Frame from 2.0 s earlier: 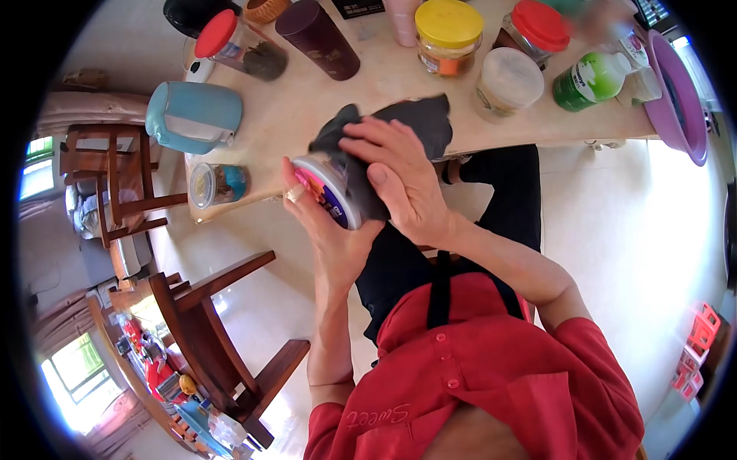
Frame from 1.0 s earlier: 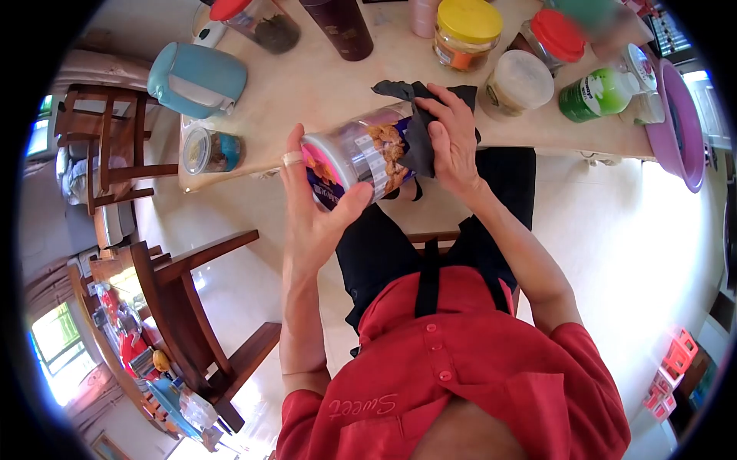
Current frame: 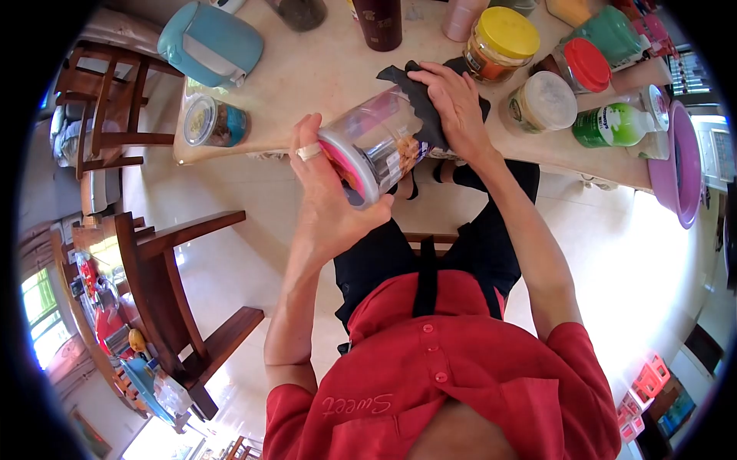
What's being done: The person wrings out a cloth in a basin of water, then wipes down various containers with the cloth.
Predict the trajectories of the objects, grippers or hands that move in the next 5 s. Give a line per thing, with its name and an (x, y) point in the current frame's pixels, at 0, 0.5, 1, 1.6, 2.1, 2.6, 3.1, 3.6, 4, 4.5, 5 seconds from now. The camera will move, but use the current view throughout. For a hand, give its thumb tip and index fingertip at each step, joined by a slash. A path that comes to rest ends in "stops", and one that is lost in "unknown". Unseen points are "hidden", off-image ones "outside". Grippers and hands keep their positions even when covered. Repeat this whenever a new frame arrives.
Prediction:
clear plastic snack jar with pink and blue label: (378, 140) (363, 160) (385, 148) (387, 146) (373, 141) (353, 156) (377, 135) (365, 153) (373, 129) (358, 142) (376, 141)
dark gray cloth: (431, 106) (394, 137) (430, 118) (428, 121) (428, 124) (405, 119) (429, 104) (406, 124) (434, 100) (411, 109) (430, 104)
left hand: (382, 197)/(316, 120) (397, 200)/(327, 126) (393, 198)/(334, 123) (400, 200)/(339, 107) (393, 175)/(308, 121) (379, 185)/(294, 125) (391, 182)/(308, 116) (398, 183)/(310, 124) (390, 173)/(294, 121) (389, 169)/(301, 107) (402, 187)/(297, 117)
right hand: (427, 92)/(410, 79) (373, 137)/(354, 116) (434, 103)/(417, 85) (430, 101)/(412, 90) (423, 116)/(418, 94) (356, 126)/(343, 110) (429, 87)/(414, 78) (382, 122)/(363, 101) (430, 74)/(417, 73) (385, 117)/(374, 91) (429, 101)/(416, 86)

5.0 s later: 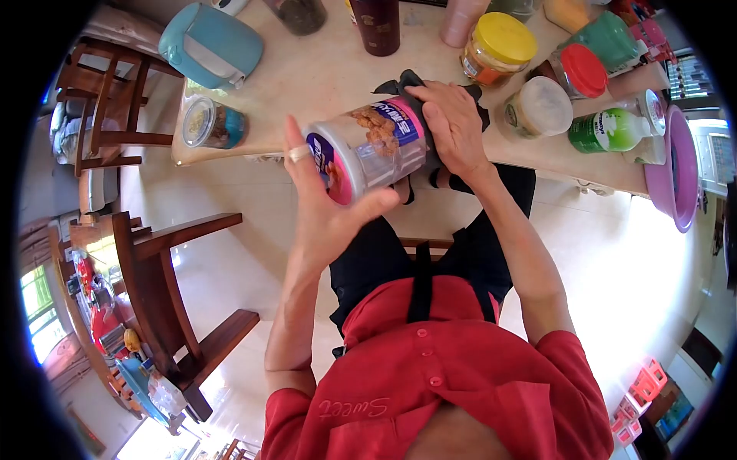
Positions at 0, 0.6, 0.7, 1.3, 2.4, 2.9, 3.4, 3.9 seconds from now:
clear plastic snack jar with pink and blue label: (372, 145) (380, 170) (370, 173) (379, 145) (391, 155) (387, 155) (389, 177) (365, 157)
dark gray cloth: (426, 109) (419, 122) (398, 134) (440, 106) (422, 110) (392, 99) (400, 104) (405, 97)
left hand: (397, 190)/(294, 121) (411, 200)/(329, 124) (404, 204)/(322, 127) (375, 183)/(295, 135) (398, 201)/(332, 114) (389, 198)/(397, 127) (388, 214)/(398, 166) (389, 209)/(288, 147)
right hand: (425, 106)/(413, 91) (396, 143)/(377, 118) (385, 146)/(364, 120) (449, 94)/(435, 95) (427, 105)/(412, 106) (408, 109)/(378, 100) (406, 119)/(385, 115) (406, 99)/(392, 91)

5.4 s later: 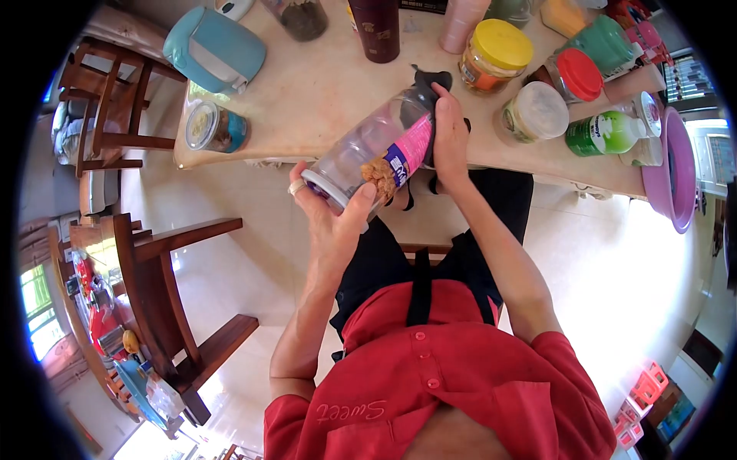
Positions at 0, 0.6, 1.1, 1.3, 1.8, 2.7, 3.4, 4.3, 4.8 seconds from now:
clear plastic snack jar with pink and blue label: (375, 155) (366, 156) (397, 135) (394, 131) (366, 162) (366, 177) (385, 162) (364, 158) (381, 168)
dark gray cloth: (433, 109) (406, 111) (440, 98) (445, 101) (405, 94) (410, 117) (414, 114) (406, 124) (383, 127)
left hand: (368, 186)/(302, 165) (357, 173)/(313, 170) (406, 193)/(331, 151) (412, 191)/(332, 147) (375, 197)/(341, 128) (390, 196)/(315, 133) (393, 205)/(325, 137) (373, 194)/(302, 133) (386, 199)/(344, 137)
right hand: (440, 98)/(425, 93) (397, 125)/(387, 102) (452, 91)/(445, 78) (450, 103)/(449, 85) (376, 133)/(355, 113) (365, 157)/(351, 143) (415, 126)/(401, 108) (382, 120)/(379, 107) (370, 141)/(350, 129)

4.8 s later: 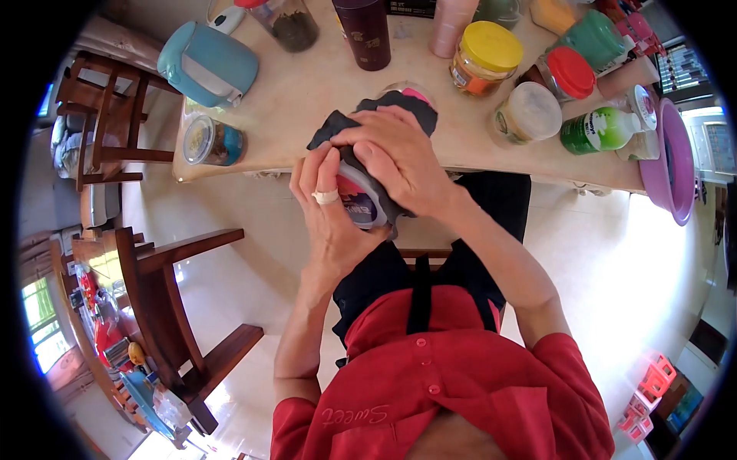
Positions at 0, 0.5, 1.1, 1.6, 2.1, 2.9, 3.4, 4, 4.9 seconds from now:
clear plastic snack jar with pink and blue label: (374, 178) (360, 172) (354, 194) (362, 168) (351, 168) (364, 177) (352, 179) (329, 181) (364, 169)
dark gray cloth: (374, 138) (396, 134) (393, 151) (416, 132) (407, 133) (413, 143) (376, 137) (366, 128) (408, 130)
left hand: (382, 208)/(336, 149) (383, 229)/(285, 182) (387, 216)/(312, 165) (365, 202)/(300, 161) (345, 182)/(299, 161) (371, 195)/(308, 155) (367, 203)/(301, 150) (350, 190)/(296, 156) (364, 192)/(291, 159)
right hand: (361, 152)/(342, 142) (386, 104)/(378, 106) (367, 155)/(355, 142) (408, 97)/(401, 97) (382, 144)/(377, 119) (399, 133)/(392, 125) (348, 130)/(337, 129) (334, 155)/(327, 139) (403, 115)/(391, 112)

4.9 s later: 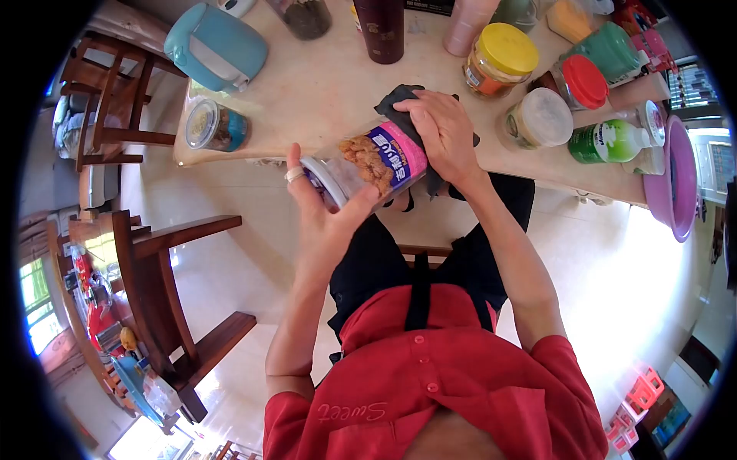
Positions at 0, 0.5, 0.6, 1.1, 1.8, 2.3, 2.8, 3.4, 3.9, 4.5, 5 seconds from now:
clear plastic snack jar with pink and blue label: (372, 163) (360, 176) (362, 167) (358, 160) (351, 171) (384, 165) (355, 162) (366, 163) (362, 186) (370, 165) (352, 176)
dark gray cloth: (419, 127) (402, 139) (415, 129) (416, 119) (398, 135) (434, 137) (387, 130) (414, 123) (403, 149) (428, 120) (406, 139)
left hand: (371, 187)/(296, 148) (377, 196)/(309, 146) (365, 190)/(303, 148) (320, 168)/(297, 162) (336, 177)/(297, 160) (388, 205)/(324, 132) (375, 193)/(309, 117) (375, 213)/(290, 139) (390, 214)/(318, 151) (350, 199)/(301, 157) (316, 180)/(317, 172)
right hand: (415, 111)/(403, 107) (368, 135)/(357, 133) (383, 117)/(376, 118) (414, 109)/(409, 93) (379, 115)/(376, 112) (438, 117)/(431, 106) (364, 139)/(351, 116) (407, 95)/(396, 99) (374, 154)/(363, 145) (423, 91)/(407, 95) (388, 140)/(388, 113)

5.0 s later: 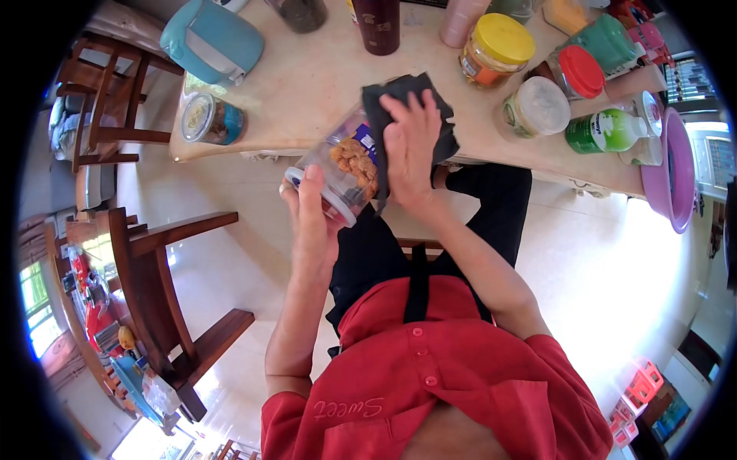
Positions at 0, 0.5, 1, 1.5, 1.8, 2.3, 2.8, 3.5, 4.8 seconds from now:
clear plastic snack jar with pink and blue label: (349, 164) (375, 173) (364, 168) (383, 162) (357, 168) (346, 150) (370, 156) (366, 184) (373, 151)
dark gray cloth: (403, 127) (411, 132) (418, 133) (420, 130) (384, 133) (389, 125) (426, 121) (396, 149) (439, 128)
left hand: (312, 168)/(313, 162) (392, 222)/(326, 154) (382, 193)/(307, 148) (401, 196)/(360, 125) (380, 189)/(343, 122) (369, 180)/(314, 119) (385, 202)/(296, 128) (392, 211)/(337, 133) (396, 180)/(320, 117)
right hand: (385, 128)/(385, 101) (389, 114)/(377, 113) (412, 120)/(400, 112) (428, 126)/(407, 107) (381, 119)/(345, 98) (371, 98)/(362, 97) (427, 94)/(410, 94) (387, 159)/(370, 126) (433, 143)/(426, 110)

